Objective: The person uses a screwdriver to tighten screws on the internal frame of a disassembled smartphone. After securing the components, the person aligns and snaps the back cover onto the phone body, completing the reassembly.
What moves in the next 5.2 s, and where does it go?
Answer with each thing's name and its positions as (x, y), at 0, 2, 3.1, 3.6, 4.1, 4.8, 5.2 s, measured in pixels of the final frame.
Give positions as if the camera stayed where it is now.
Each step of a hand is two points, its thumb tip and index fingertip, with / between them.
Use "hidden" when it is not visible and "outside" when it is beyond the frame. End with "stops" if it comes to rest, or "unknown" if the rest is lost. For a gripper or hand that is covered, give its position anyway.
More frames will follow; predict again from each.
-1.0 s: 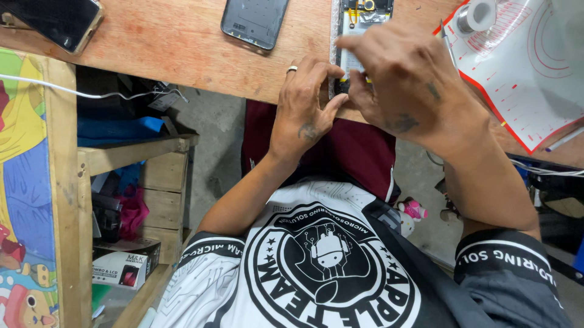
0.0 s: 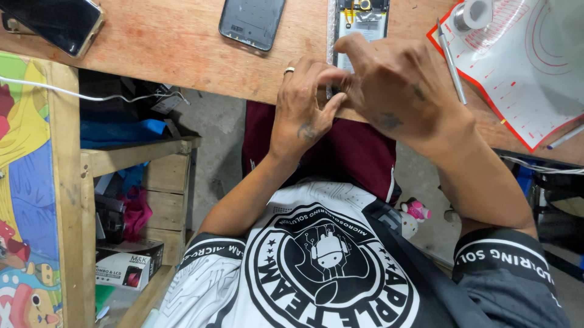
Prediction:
silver screwdriver with red cap: hidden (429, 38) (406, 69) (410, 66) (413, 71) (409, 78) (406, 77)
left hand: (338, 96)/(338, 72) outside (326, 59)/(334, 66) (335, 63)/(340, 69) (346, 71)/(352, 64) (352, 100)/(347, 73) (351, 99)/(346, 75)
right hand: (342, 80)/(346, 52) (412, 56)/(452, 25) (388, 70)/(420, 51) (385, 70)/(427, 36) (391, 75)/(427, 48) (391, 82)/(412, 59) (387, 80)/(406, 58)

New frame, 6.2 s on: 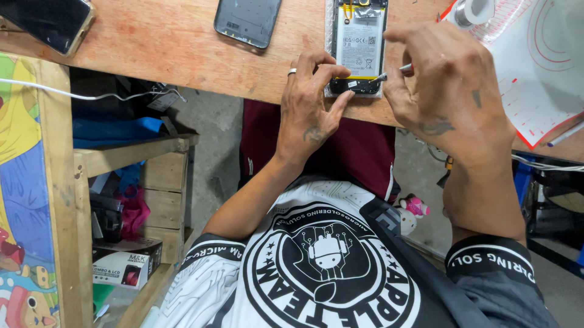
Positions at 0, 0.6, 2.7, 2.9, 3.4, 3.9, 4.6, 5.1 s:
silver screwdriver with red cap: (401, 70) (395, 75) (431, 31) (426, 50) (409, 63) (401, 67) (375, 82) (369, 81)
left hand: (349, 94)/(344, 73) (350, 95)/(342, 77) outside (327, 48)/(316, 38) (327, 67)/(329, 50) (335, 77)/(341, 64) (339, 100)/(341, 63) (346, 95)/(342, 70)
right hand: (389, 61)/(392, 46) (384, 57)/(392, 46) (415, 47)/(448, 22) (414, 64)/(440, 39) (397, 67)/(420, 44) (380, 72)/(406, 37) (358, 85)/(374, 66) (348, 84)/(365, 64)

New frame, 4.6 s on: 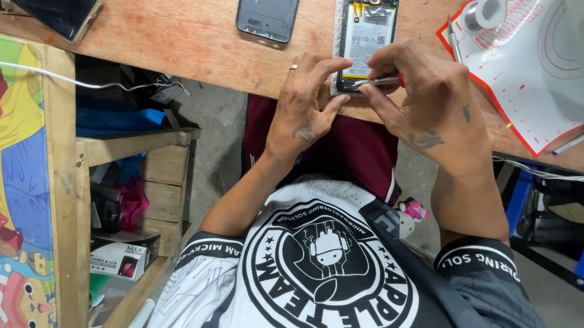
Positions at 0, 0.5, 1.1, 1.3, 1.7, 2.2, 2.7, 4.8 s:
silver screwdriver with red cap: (381, 82) (375, 81) (367, 78) (365, 79) (363, 79) (359, 80) hidden (447, 30)
black phone back cover: (267, 14) (267, 14) (267, 14) (267, 14) (267, 14) (267, 14) (267, 14) (303, 19)
left hand: (344, 99)/(348, 62) (352, 95)/(349, 69) (353, 94)/(349, 70) (353, 94)/(346, 70) (352, 94)/(347, 69) (350, 92)/(345, 70) (349, 91)/(341, 73) outside
right hand: (365, 85)/(381, 67) (354, 84)/(373, 64) (351, 74)/(363, 60) (355, 71)/(368, 56) (347, 79)/(366, 56) (347, 83)/(358, 65) (344, 90)/(352, 77) (428, 48)/(464, 25)

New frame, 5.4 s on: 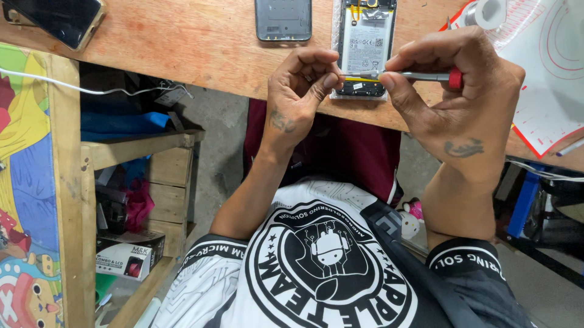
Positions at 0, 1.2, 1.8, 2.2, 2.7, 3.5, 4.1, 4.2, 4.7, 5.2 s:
silver screwdriver with red cap: (409, 77) (427, 85) (420, 83) (419, 81) (409, 86) (417, 81) (407, 90) (408, 89) (410, 88) (414, 89)
left hand: (338, 78)/(334, 57) (365, 98)/(371, 71) (366, 101)/(367, 74) (367, 100)/(367, 74) stops
right hand: (387, 80)/(417, 60) (398, 85)/(433, 63) (405, 84)/(425, 64) (393, 78)/(423, 58) (407, 67)/(422, 69) (408, 68)/(416, 62) (401, 77)/(402, 57) (400, 76)/(409, 60) (400, 76)/(409, 56) (396, 88)/(411, 78)

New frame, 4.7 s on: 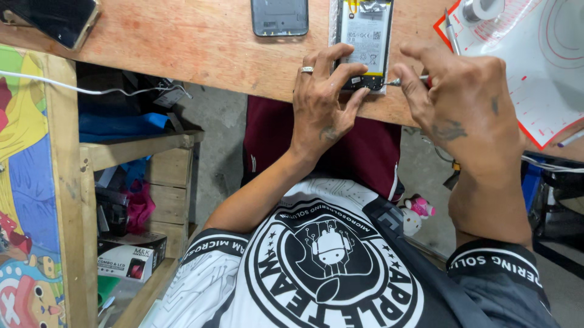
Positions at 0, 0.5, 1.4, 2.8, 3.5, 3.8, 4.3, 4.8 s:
silver screwdriver with red cap: (410, 81) (413, 81) (403, 13) hidden (443, 15) stops
smartphone body with battery: (365, 36) (363, 35) (365, 35) (373, 40) (420, 12) (434, 10) (402, 19) (382, 24)
bubble wrap sheet: (333, 33) (333, 33) (333, 33) (333, 33) (333, 33) (361, 37) (409, 20) (409, 20)
left hand: (365, 93)/(362, 71) (365, 92)/(361, 69) (356, 63)/(335, 21) (334, 59)/(323, 13) (332, 76)/(341, 27) (342, 79)/(359, 43) (275, 20)/(263, 18) outside
right hand: (399, 70)/(408, 50) (395, 82)/(410, 72) (393, 46)/(395, 34) (370, 60)/(387, 32) (428, 24)/outside (449, 9)/outside (416, 27)/outside (392, 37)/(402, 5)

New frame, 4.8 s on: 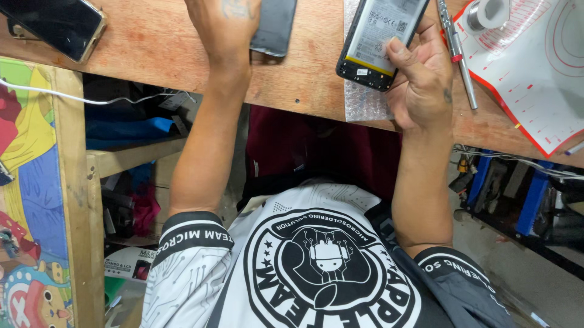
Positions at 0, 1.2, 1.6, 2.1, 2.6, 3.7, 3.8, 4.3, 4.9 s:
smartphone body with battery: (385, 30) (384, 43) (374, 44) (357, 48) (360, 54) (350, 55) (350, 56) (347, 63) (342, 69)
black phone back cover: (274, 23) (291, 49) (290, 50) (323, 55) (333, 49) (349, 53) (350, 53) (347, 61) (342, 68)
left hand: outside (257, 18)/outside (254, 17)/(296, 0) (323, 12)/outside (353, 27)/outside (354, 49)/(327, 6) (342, 40)/(327, 10) (339, 36)/(337, 46) outside/(323, 29)
right hand: (395, 43)/(406, 11) (392, 58)/(399, 26) (382, 61)/(389, 29) (370, 64)/(377, 32) (362, 71)/(371, 35) (375, 63)/(364, 46) (371, 66)/(364, 46) (368, 67)/(360, 55) (366, 70)/(353, 65)

